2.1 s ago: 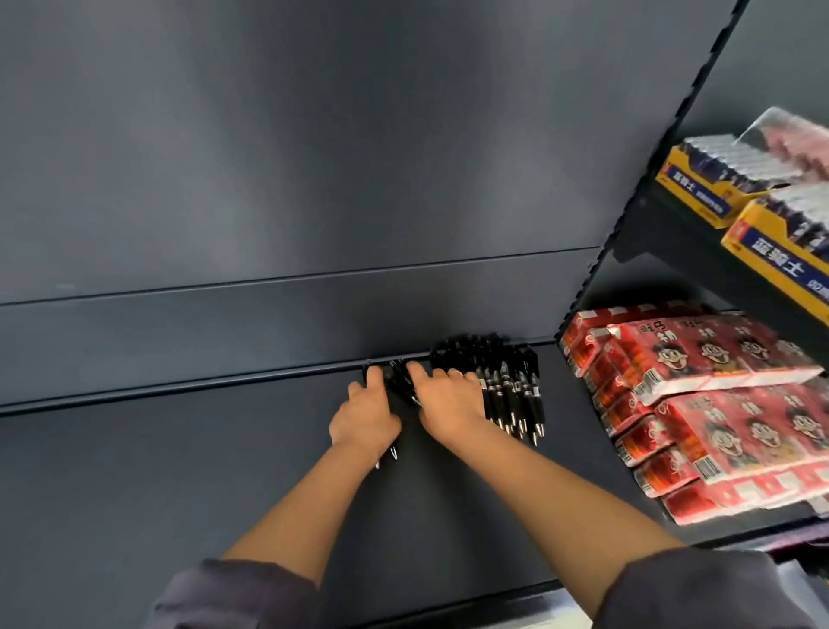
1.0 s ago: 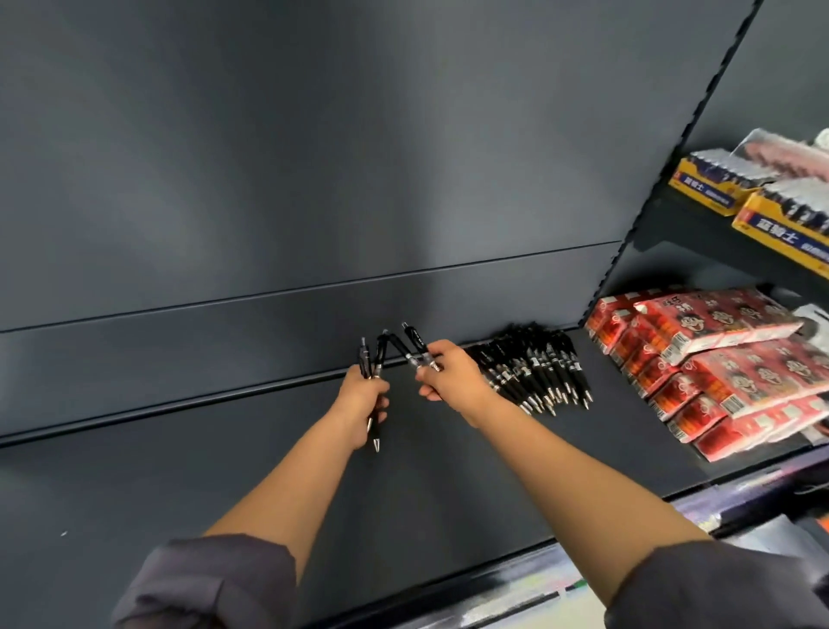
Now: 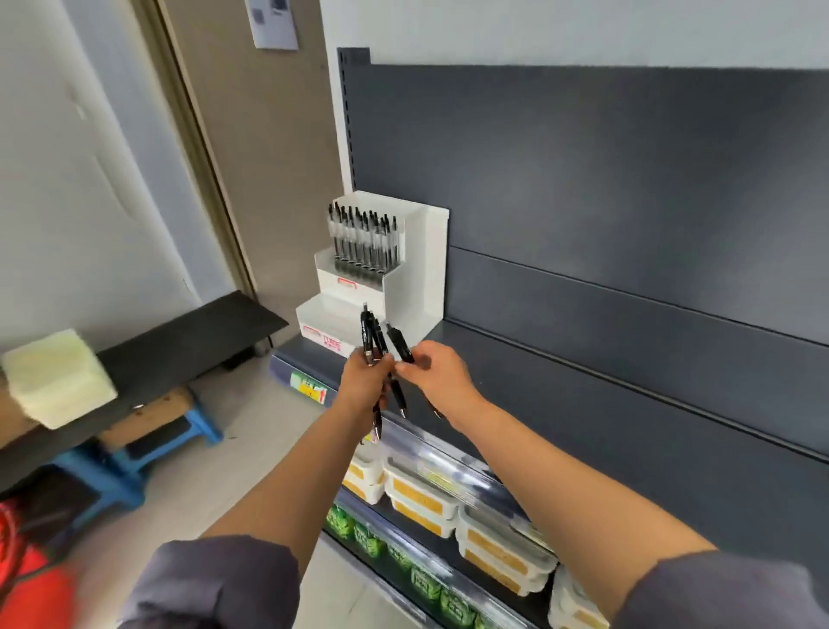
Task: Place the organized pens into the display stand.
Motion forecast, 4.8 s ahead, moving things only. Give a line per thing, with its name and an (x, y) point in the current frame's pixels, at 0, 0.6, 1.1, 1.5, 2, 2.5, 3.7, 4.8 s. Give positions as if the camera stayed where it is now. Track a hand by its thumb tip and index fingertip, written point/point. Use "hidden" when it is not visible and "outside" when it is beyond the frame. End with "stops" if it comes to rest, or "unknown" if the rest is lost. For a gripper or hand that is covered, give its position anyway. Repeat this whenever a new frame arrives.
bunch of black pens: (373, 363) (317, 304) (336, 275) (341, 273) (344, 277) (339, 271) (335, 277) (319, 269)
black pen: (409, 363) (329, 285) (364, 264) (364, 284) (359, 293) (352, 297) stops
black pen: hidden hidden hidden hidden hidden (339, 259) (345, 293) (345, 293)
left hand: (387, 356)/(386, 360) (331, 308)/(328, 300) (348, 272)/(342, 272) (348, 270)/(348, 272) (356, 283)/(351, 275) (351, 279)/(346, 274) (344, 279)/(347, 271) (318, 266)/(326, 273)
right hand: (397, 365)/(405, 365) (327, 286)/(328, 289) (387, 239)/(379, 246) (374, 263)/(373, 271) (371, 276)/(378, 279) (361, 243)/(357, 248) (351, 251)/(357, 262) (355, 247)/(360, 248)

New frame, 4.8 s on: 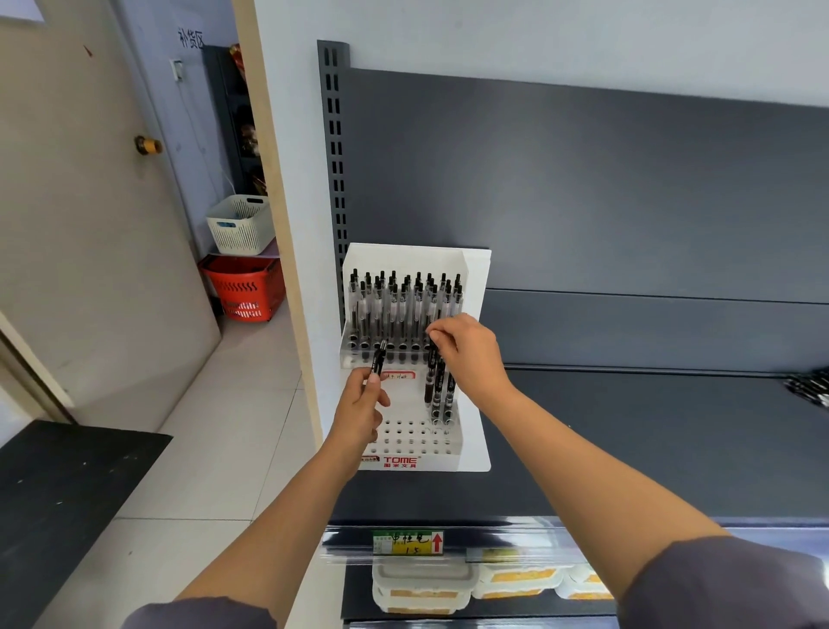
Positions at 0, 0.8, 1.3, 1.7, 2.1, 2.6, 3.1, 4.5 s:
bunch of black pens: (376, 374) (389, 391) (396, 387) (410, 383) (415, 373) (414, 392) hidden hidden
black pen: (430, 370) (427, 376) (425, 390) (426, 395) (426, 395) (426, 395) hidden hidden
left hand: (375, 370)/(386, 375) (396, 374)/(394, 364) (407, 380)/(399, 368) (419, 373)/(413, 365) (402, 368)/(402, 355) (387, 374)/(386, 371) (522, 352)/(519, 347) outside
right hand: (435, 330)/(428, 327) (429, 336)/(424, 335) (428, 353)/(427, 351) (408, 344)/(406, 345) (416, 340)/(414, 339) (411, 355)/(414, 352) (545, 354)/(537, 345) outside

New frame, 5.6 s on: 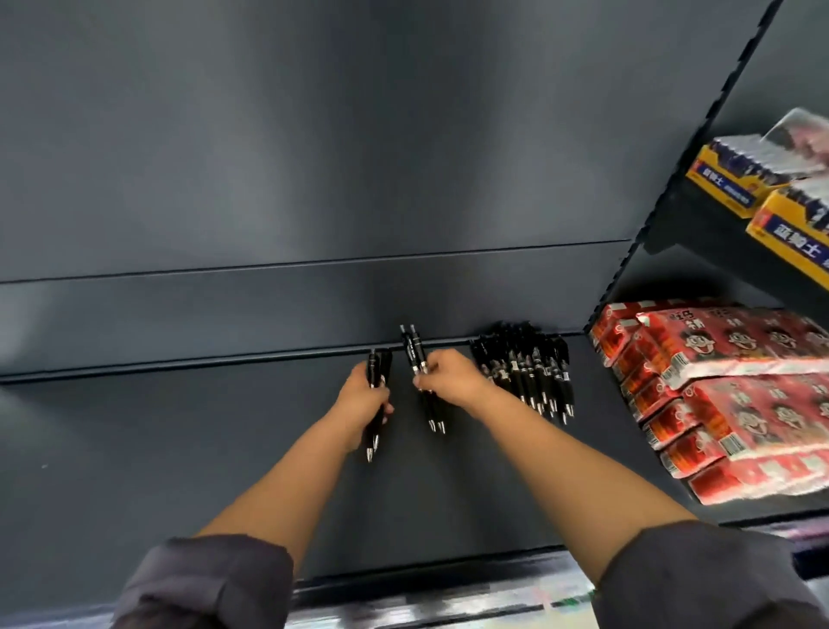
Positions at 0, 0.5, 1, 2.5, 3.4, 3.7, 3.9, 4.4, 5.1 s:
bunch of black pens: (376, 405) (127, 456) outside outside outside outside outside outside outside
black pen: (422, 379) (178, 439) outside outside outside outside outside hidden hidden
left hand: (382, 394)/(381, 365) (161, 408)/(154, 423) outside outside outside outside outside outside outside
right hand: (413, 382)/(427, 382) (166, 444)/(178, 436) outside outside outside outside outside outside outside

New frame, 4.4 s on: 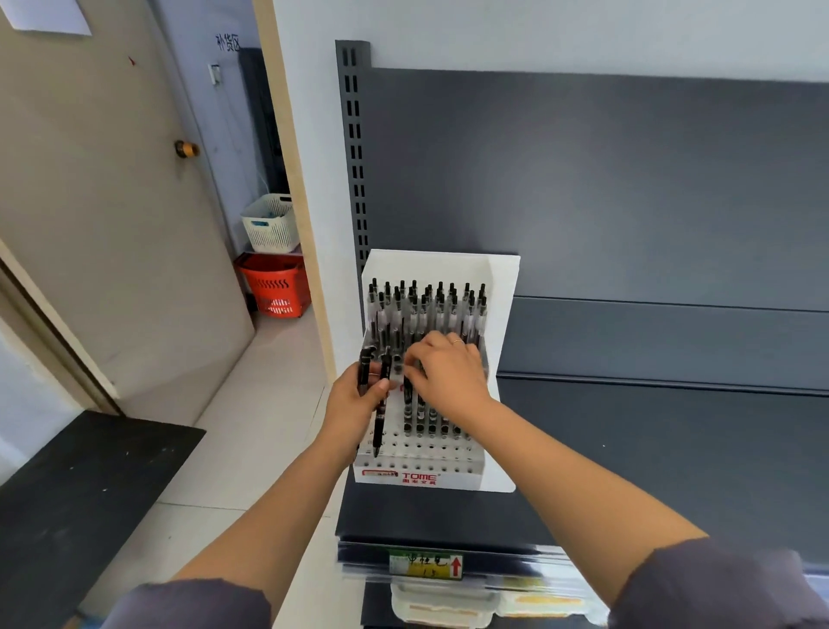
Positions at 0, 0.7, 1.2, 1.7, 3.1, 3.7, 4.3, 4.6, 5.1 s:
bunch of black pens: (372, 383) (348, 371) (355, 390) (367, 387) (444, 399) hidden hidden hidden hidden
black pen: hidden (392, 382) (391, 399) (390, 402) hidden hidden hidden hidden hidden
left hand: (386, 377)/(386, 367) (362, 359)/(369, 360) (359, 370)/(373, 373) (384, 374)/(377, 365) (442, 368)/(444, 363) outside outside outside outside
right hand: (405, 361)/(404, 356) (395, 336)/(394, 335) (391, 365)/(392, 363) (373, 342)/(373, 348) (458, 369)/(459, 364) outside outside outside outside

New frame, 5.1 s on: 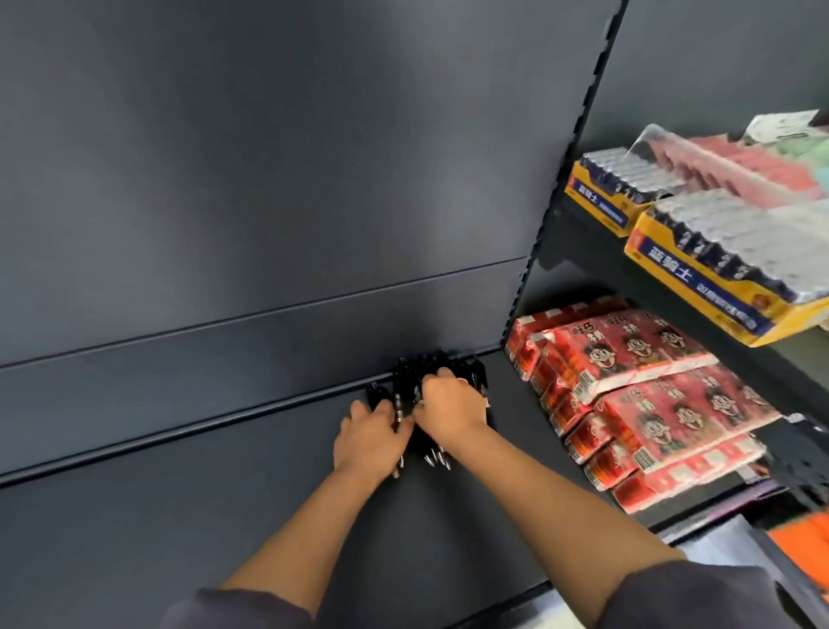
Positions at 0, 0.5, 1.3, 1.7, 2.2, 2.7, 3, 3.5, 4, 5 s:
bunch of black pens: (389, 415) (366, 406) (297, 417) (189, 542) outside hidden hidden hidden hidden hidden
black pen: (434, 434) (391, 392) (345, 416) (224, 523) outside hidden hidden hidden outside outside
left hand: (407, 416)/(390, 425) (356, 435)/(354, 400) (314, 421)/(317, 433) (208, 502)/(235, 503) outside unknown
right hand: (419, 404)/(429, 392) (407, 416)/(405, 408) (332, 415)/(347, 430) (208, 525)/(229, 539) outside unknown

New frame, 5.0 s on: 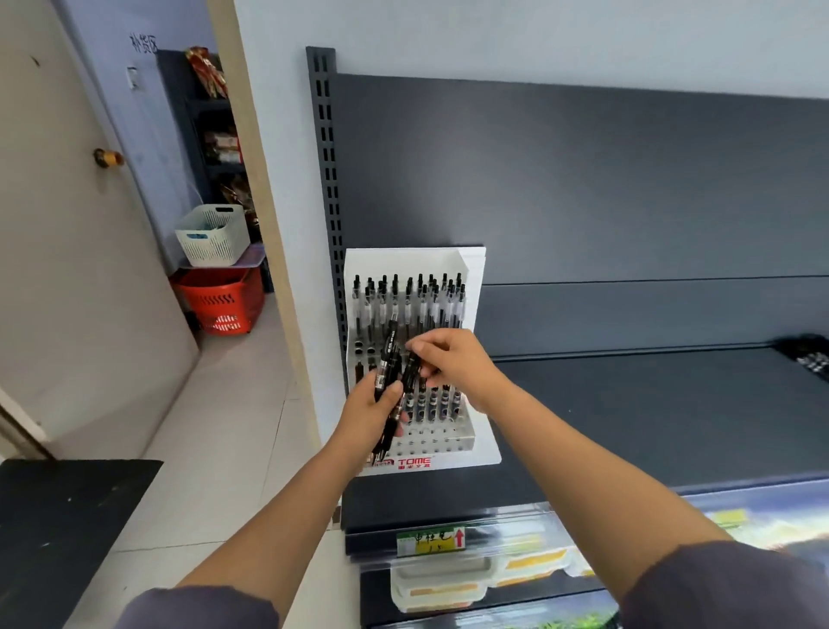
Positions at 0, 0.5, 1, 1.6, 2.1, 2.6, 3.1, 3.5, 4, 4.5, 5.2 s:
bunch of black pens: (387, 386) (414, 370) (412, 375) (423, 365) (420, 363) (420, 363) (433, 364) (440, 365) (446, 379) (437, 394) hidden
black pen: (411, 374) (478, 376) (471, 382) (472, 398) (472, 398) (472, 398) (472, 398) (472, 398) (472, 398) hidden hidden
black pen: hidden hidden hidden (449, 381) (468, 375) (458, 385) (452, 396) (453, 398) (453, 398) hidden hidden
left hand: (399, 379)/(405, 375) (424, 380)/(427, 381) (417, 388)/(422, 386) (432, 383)/(440, 382) (428, 377)/(436, 380) (410, 379)/(419, 385) (415, 384)/(427, 380) (423, 381)/(433, 375) (421, 372)/(432, 365) (416, 389)/(429, 384) (576, 415)/(587, 415)
right hand: (414, 345)/(406, 348) (482, 332)/(478, 342) (462, 340)/(463, 345) (457, 345)/(449, 347) (468, 329)/(467, 340) (446, 336)/(447, 342) (443, 361)/(448, 358) (449, 331)/(441, 338) (443, 336)/(442, 342) (433, 360)/(438, 360) (602, 392)/(595, 383)

